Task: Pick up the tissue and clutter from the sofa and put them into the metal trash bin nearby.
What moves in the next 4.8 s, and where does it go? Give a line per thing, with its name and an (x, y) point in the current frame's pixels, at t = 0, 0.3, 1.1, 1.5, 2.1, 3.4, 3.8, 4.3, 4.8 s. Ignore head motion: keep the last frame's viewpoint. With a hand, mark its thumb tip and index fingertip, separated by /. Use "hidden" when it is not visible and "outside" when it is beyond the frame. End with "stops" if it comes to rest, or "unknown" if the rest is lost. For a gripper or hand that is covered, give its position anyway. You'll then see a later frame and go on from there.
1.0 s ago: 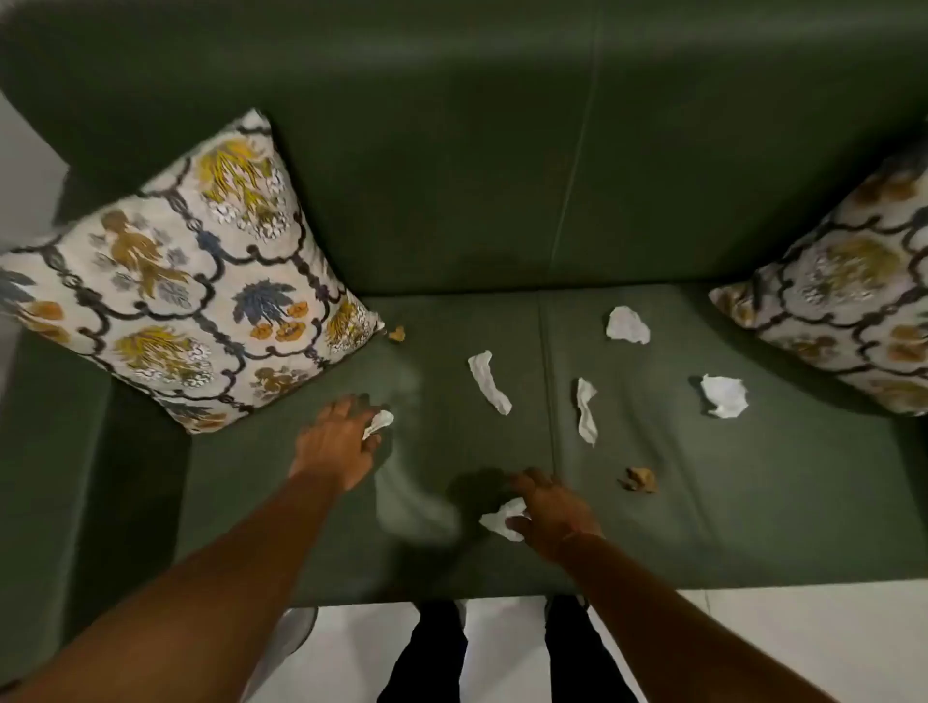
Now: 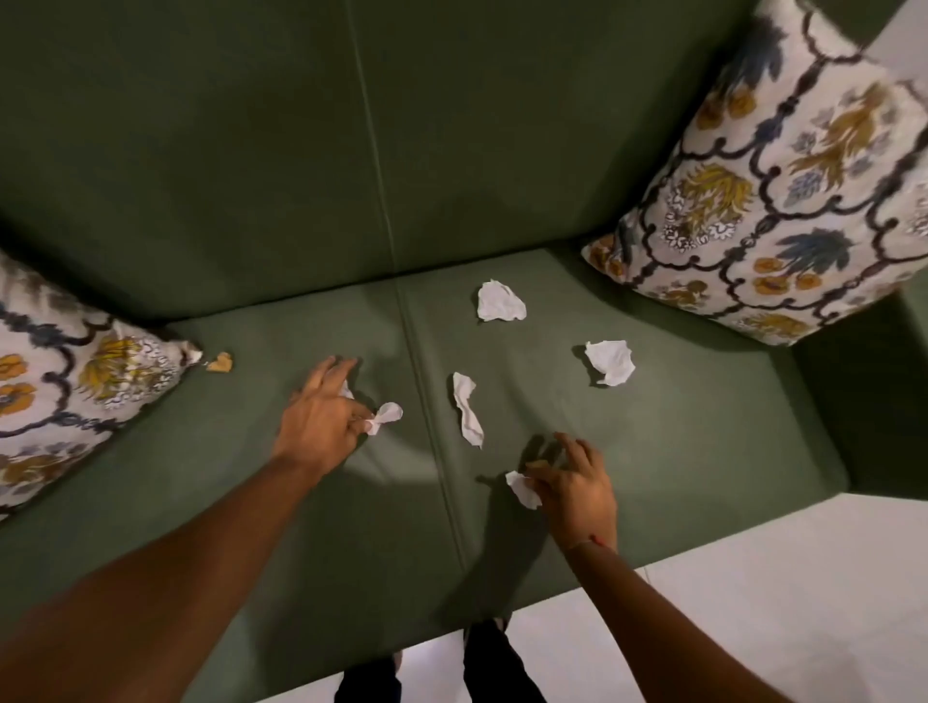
small crumpled white tissue: (384, 417) (384, 417) outside outside hidden hidden hidden hidden hidden
crumpled white tissue: (523, 490) (522, 479) (162, 662) outside hidden hidden hidden hidden hidden
twisted white tissue strip: (467, 409) (467, 409) (467, 409) hidden hidden (458, 399) (570, 367) (591, 363) (491, 416)
crumpled white tissue: (500, 303) (500, 303) (500, 303) (500, 303) (500, 303) (500, 303) (500, 303) (515, 305) (415, 437)
crumpled white tissue: (610, 361) (610, 361) (610, 361) (610, 361) (610, 361) (610, 361) (610, 361) (618, 356) (508, 425)
small tan scrap: (219, 362) (219, 362) (219, 362) (219, 362) (219, 362) (241, 375) (450, 341) (507, 303) (404, 432)
left hand: (368, 426)/(371, 426) (364, 424)/(371, 421) outside outside outside (224, 382)/(236, 370) (450, 345)/(455, 341) (511, 311)/(523, 310) (418, 436)/(422, 419)
right hand: (527, 483)/(527, 472) (526, 477)/(524, 468) (165, 672)/(165, 662) outside outside (463, 419)/(464, 406) (576, 388)/(574, 378) (609, 373)/(601, 373) (498, 442)/(497, 431)

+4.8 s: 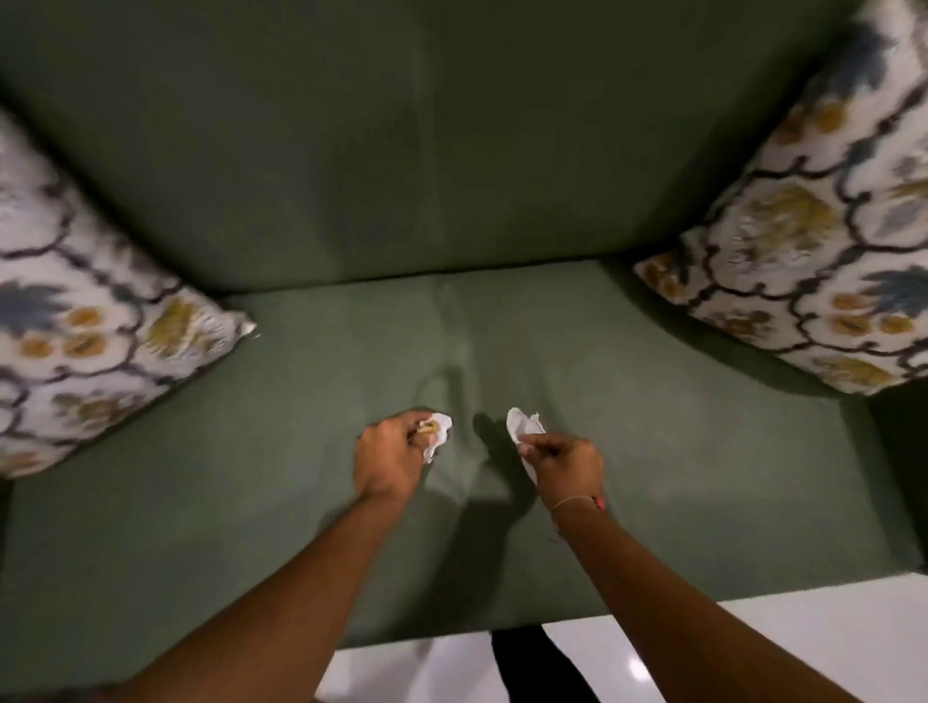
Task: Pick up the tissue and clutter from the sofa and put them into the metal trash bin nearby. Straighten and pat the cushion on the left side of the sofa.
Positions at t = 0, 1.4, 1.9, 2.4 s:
floral patterned cushion: (72, 319) (72, 319) (72, 319) (37, 312)
left hand: (439, 433)/(446, 417) outside outside outside
right hand: (519, 452)/(520, 441) outside (14, 467)/(63, 400) (87, 331)/(109, 259)

